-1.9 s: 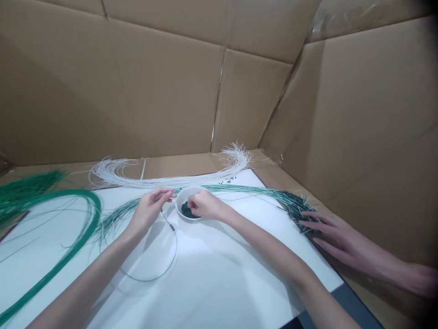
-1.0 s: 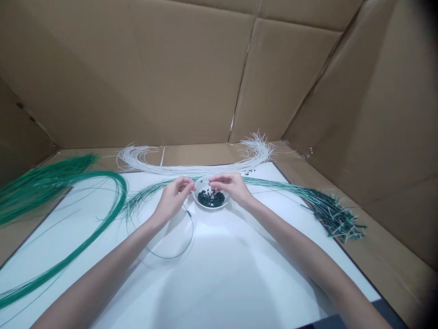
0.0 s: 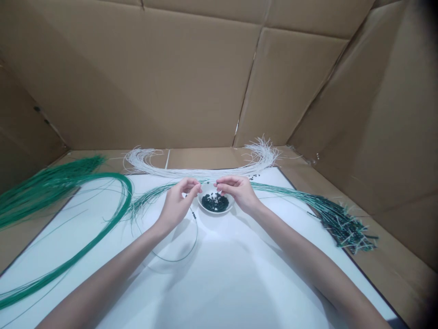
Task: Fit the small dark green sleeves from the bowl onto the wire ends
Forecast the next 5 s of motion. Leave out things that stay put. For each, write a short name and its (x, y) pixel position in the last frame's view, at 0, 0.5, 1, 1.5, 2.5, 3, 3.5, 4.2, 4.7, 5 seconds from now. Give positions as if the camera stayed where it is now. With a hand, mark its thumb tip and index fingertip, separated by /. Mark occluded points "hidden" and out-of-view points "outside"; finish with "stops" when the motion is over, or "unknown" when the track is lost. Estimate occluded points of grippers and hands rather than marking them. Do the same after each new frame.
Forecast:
left hand: (200, 186)/(200, 188) (200, 187)/(200, 188) (200, 186)/(200, 188) (200, 186)/(200, 188) (200, 186)/(200, 188) (204, 188)/(207, 188) (210, 180)/(211, 182) (215, 181)/(216, 182) stops

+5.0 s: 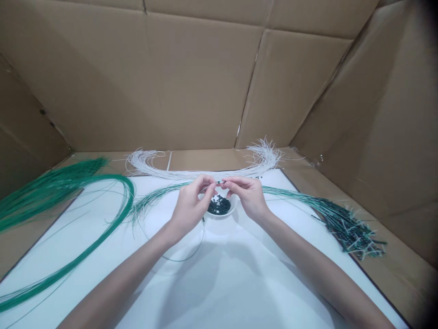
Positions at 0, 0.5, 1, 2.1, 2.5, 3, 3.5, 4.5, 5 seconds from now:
left hand: (215, 186)/(217, 187) (211, 186)/(214, 189) (213, 186)/(215, 188) (206, 185)/(209, 186) (203, 186)/(206, 186) (204, 185)/(206, 184) (205, 188)/(206, 189) (206, 191)/(208, 193) (206, 193)/(208, 194)
right hand: (226, 184)/(222, 181) (221, 186)/(218, 186) (222, 183)/(219, 185) (215, 199)/(211, 181) (216, 212)/(211, 211) (220, 198)/(216, 201) (225, 185)/(220, 179) (224, 188)/(220, 183) (222, 189)/(219, 186)

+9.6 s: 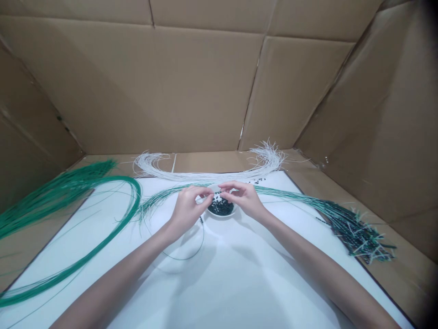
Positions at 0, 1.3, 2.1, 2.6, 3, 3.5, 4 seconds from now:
left hand: (211, 195)/(214, 197) (212, 196)/(215, 197) (203, 189)/(206, 191) (206, 189)/(207, 191) (212, 193)/(214, 196) stops
right hand: (222, 196)/(219, 189) (223, 195)/(221, 193) (222, 211)/(219, 214) (224, 193)/(220, 190) (229, 192)/(227, 187) stops

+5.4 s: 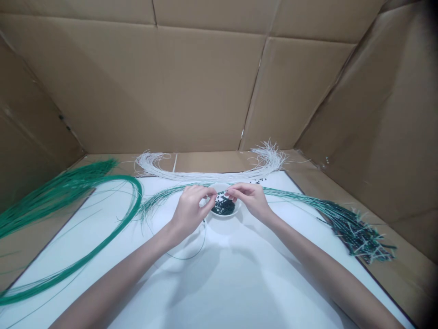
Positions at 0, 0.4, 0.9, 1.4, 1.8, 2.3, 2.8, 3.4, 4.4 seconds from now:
thin green wire: (190, 258) (189, 258) (189, 258) (190, 259) (189, 259) (190, 262) (191, 265) (190, 258) (188, 267)
left hand: (215, 197)/(217, 199) (215, 198)/(217, 199) (212, 194)/(214, 197) (207, 190)/(207, 191) (206, 189)/(206, 191) (210, 192)/(210, 194) (213, 196)/(214, 197) (210, 190)/(213, 189) (205, 192)/(205, 196)
right hand: (229, 191)/(227, 194) (228, 192)/(226, 195) (223, 203)/(218, 184) (224, 212)/(221, 213) (219, 187)/(216, 185) (218, 188)/(216, 189) (217, 193)/(214, 196) (220, 190)/(217, 192) (227, 207)/(222, 212)

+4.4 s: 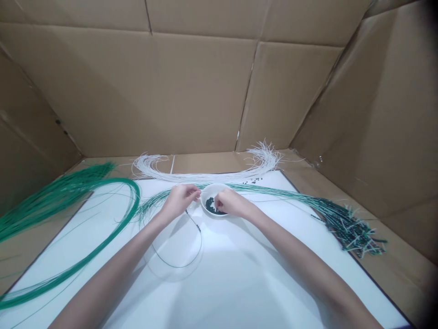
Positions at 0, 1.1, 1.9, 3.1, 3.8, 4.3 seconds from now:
left hand: (201, 192)/(201, 196) (208, 192)/(210, 196) (207, 194)/(209, 196) (210, 194)/(212, 195) (209, 195)/(211, 196) (211, 197)/(212, 199)
right hand: (223, 207)/(218, 212) (222, 189)/(220, 186) (219, 200)/(216, 202) (221, 192)/(220, 189) (221, 194)/(219, 190) (219, 194)/(215, 195)

